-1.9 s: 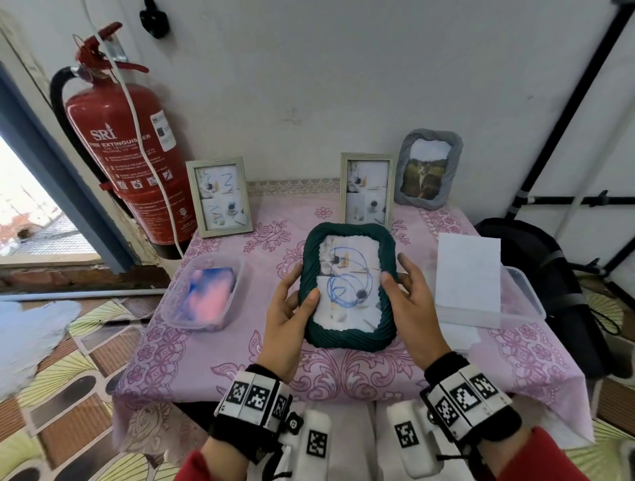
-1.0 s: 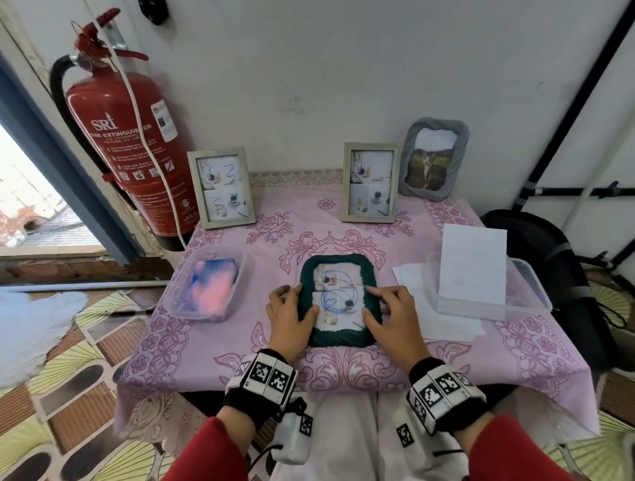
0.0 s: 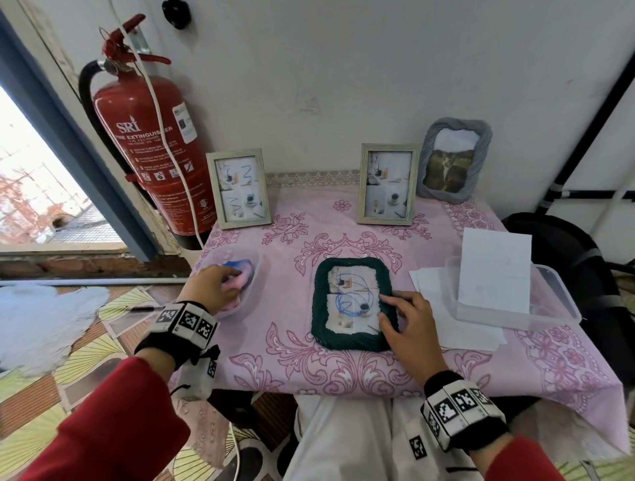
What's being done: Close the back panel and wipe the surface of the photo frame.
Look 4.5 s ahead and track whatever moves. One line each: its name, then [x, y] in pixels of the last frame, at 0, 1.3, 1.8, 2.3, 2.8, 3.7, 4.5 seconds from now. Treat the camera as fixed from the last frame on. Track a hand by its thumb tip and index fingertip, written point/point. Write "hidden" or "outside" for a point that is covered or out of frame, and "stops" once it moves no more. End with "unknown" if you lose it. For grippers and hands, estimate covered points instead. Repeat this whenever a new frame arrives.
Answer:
pink and blue cloth: [236, 278] [357, 295] [348, 299] [335, 296] [367, 294] [351, 278] [374, 314]
left hand: [237, 290]/[240, 275] [361, 307]/[358, 269] [333, 338]/[324, 270] [331, 340]/[325, 272] stops
right hand: [381, 316]/[381, 297] [392, 309]/[380, 297] [340, 298]/[341, 269] [342, 301]/[337, 299] [366, 292]/[366, 293] [361, 273]/[361, 281] [374, 311]/[371, 317]

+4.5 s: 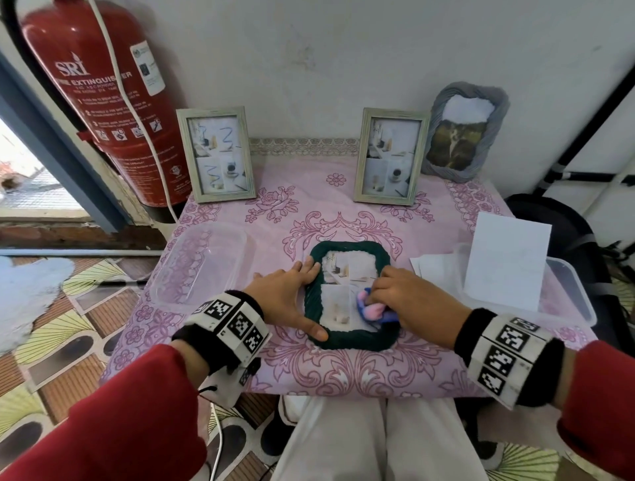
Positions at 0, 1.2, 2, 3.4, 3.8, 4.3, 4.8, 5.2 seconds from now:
pink and blue cloth: [374, 308] [351, 282] [343, 277] [356, 289] [361, 291] [354, 275] [351, 269] [324, 247]
left hand: [324, 338]/[320, 261] [324, 340]/[320, 261] [323, 340]/[319, 261] [326, 332]/[319, 262] [342, 260]/[320, 286] [339, 247]/[329, 237] [346, 259]/[353, 246] [311, 259]/[324, 227]
right hand: [373, 306]/[370, 311] [360, 278]/[356, 288] [354, 284]/[354, 283] [384, 288]/[388, 260] stops

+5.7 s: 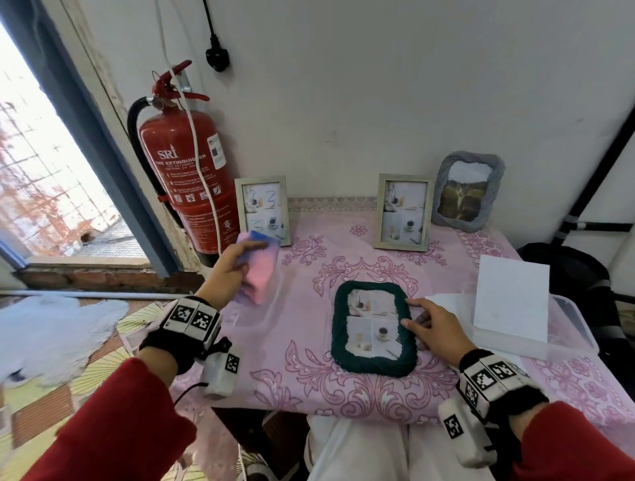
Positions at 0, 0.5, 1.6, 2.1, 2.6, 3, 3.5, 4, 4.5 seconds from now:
green rope-edged photo frame: [373, 327] [373, 327] [373, 327] [372, 327] [375, 324] [379, 310] [371, 264] [361, 238] [329, 195]
pink and blue cloth: [258, 267] [258, 300] [253, 302] stops
left hand: [244, 271]/[263, 245] [244, 301]/[260, 279] [272, 264]/[276, 249] [345, 311]/[327, 292] [351, 311]/[335, 296] [352, 296]/[346, 277] [341, 251]/[335, 229] [331, 229]/[328, 206] [309, 198]/[301, 180]
right hand: [403, 321]/[403, 300] [402, 320]/[403, 301] [403, 320]/[403, 300] [402, 320]/[403, 300] [403, 318]/[407, 299] [401, 301]/[412, 284] [401, 254]/[414, 234] [399, 214]/[402, 200] [346, 172]/[351, 162]

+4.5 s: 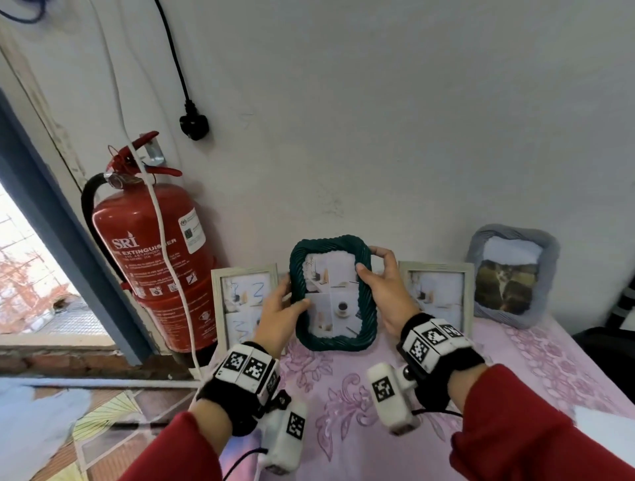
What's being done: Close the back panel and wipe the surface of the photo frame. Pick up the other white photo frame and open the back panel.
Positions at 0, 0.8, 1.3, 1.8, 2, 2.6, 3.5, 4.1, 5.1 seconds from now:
green rope-edged photo frame: [333, 294] [327, 273] [333, 281] stops
off-white wooden photo frame: [247, 307] [247, 307] [247, 307] [247, 307] [247, 307] [250, 313] [327, 331] [440, 467] [461, 475]
left hand: [308, 299]/[296, 271] [328, 291]/[294, 257] [324, 298]/[299, 264] [299, 291]/[292, 261] [259, 279]/[253, 254] [226, 314]/[219, 303] [282, 326]/[278, 302] [385, 442]/[380, 409] outside/[445, 444]
right hand: [355, 264]/[362, 250] [348, 248]/[353, 237] [356, 269]/[363, 242] [347, 267]/[349, 231] [315, 262]/[310, 235] [278, 309]/[281, 287] [369, 302]/[368, 285] [499, 440]/[479, 416] [513, 462]/[488, 432]

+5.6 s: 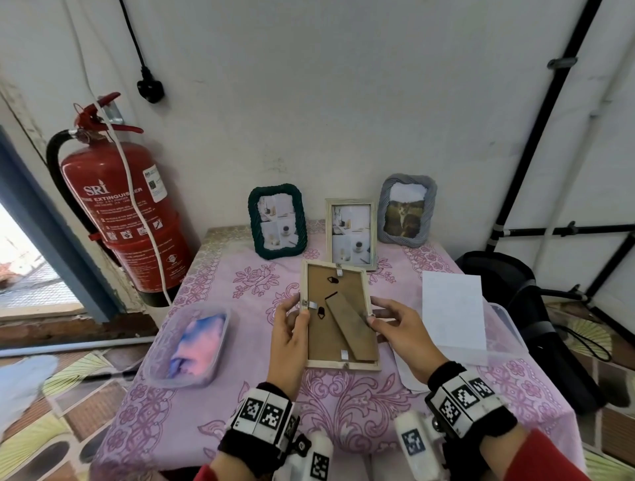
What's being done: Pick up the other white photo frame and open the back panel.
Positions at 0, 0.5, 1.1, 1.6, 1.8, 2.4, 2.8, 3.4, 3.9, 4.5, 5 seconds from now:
off-white wooden photo frame: [338, 315] [333, 345] [331, 354] stops
brown back panel with stand: [338, 315] [333, 344] [332, 353] stops
left hand: [305, 309]/[304, 296] [300, 344]/[295, 328] [305, 353]/[291, 335] [306, 348]/[291, 333] [306, 348]/[290, 333] [298, 339]/[288, 328] [299, 340]/[288, 330] [329, 408]/[336, 379] [330, 407]/[332, 380] [327, 409]/[322, 394] [328, 407]/[318, 398]
right hand: [369, 315]/[368, 297] [359, 337]/[358, 318] [353, 349]/[351, 327] [349, 344]/[356, 313] [350, 342]/[356, 314] [358, 341]/[356, 322] [356, 338]/[354, 320] [325, 313]/[330, 302] [323, 315]/[329, 306] [335, 312]/[331, 307] [336, 312]/[333, 307]

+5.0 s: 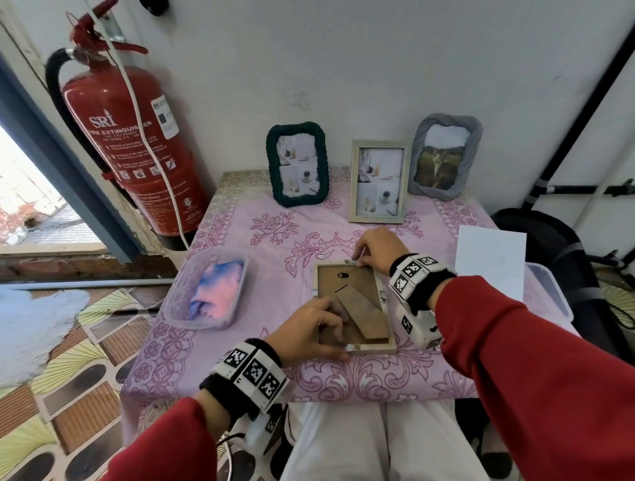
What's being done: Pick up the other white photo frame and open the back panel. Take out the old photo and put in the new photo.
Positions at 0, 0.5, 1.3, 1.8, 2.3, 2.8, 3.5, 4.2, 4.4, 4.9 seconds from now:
brown back panel with stand: [353, 305] [354, 309] [352, 302] [301, 292] [278, 303] [281, 312] [280, 293] stops
left hand: [349, 357]/[338, 348] [320, 308]/[320, 293] [335, 312]/[326, 287] [279, 299]/[271, 270] [257, 304]/[247, 279] [276, 338]/[272, 308] [329, 291]/[321, 269] [341, 290]/[319, 271] [336, 279]/[320, 262] [335, 295]/[331, 250]
right hand: [359, 264]/[356, 259] [359, 279]/[358, 267] [349, 310]/[358, 284] [379, 312]/[379, 282] [378, 311]/[378, 282] [378, 311]/[378, 282] [375, 310]/[376, 278] [375, 309]/[375, 276] [375, 310]/[376, 276] [375, 309]/[373, 279]

